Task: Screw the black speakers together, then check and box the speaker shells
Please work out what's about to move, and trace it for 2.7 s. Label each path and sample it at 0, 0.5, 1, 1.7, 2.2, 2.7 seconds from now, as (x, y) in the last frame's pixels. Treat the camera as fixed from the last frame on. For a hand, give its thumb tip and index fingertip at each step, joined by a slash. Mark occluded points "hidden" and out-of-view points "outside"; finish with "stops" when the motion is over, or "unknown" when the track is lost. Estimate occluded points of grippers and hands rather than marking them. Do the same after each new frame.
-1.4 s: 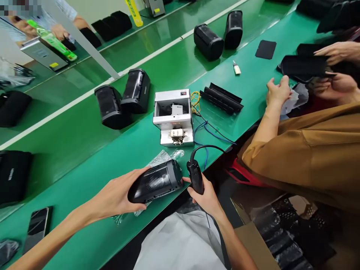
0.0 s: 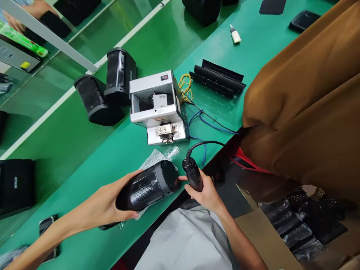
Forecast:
black speaker with mesh grille: (147, 188) (148, 193) (145, 192) (148, 193) (150, 191) (133, 200)
left hand: (137, 205)/(142, 171) (134, 213)/(142, 175) (132, 213)/(138, 176) (137, 219)/(144, 176) (140, 216)/(148, 175) (133, 215)/(137, 172)

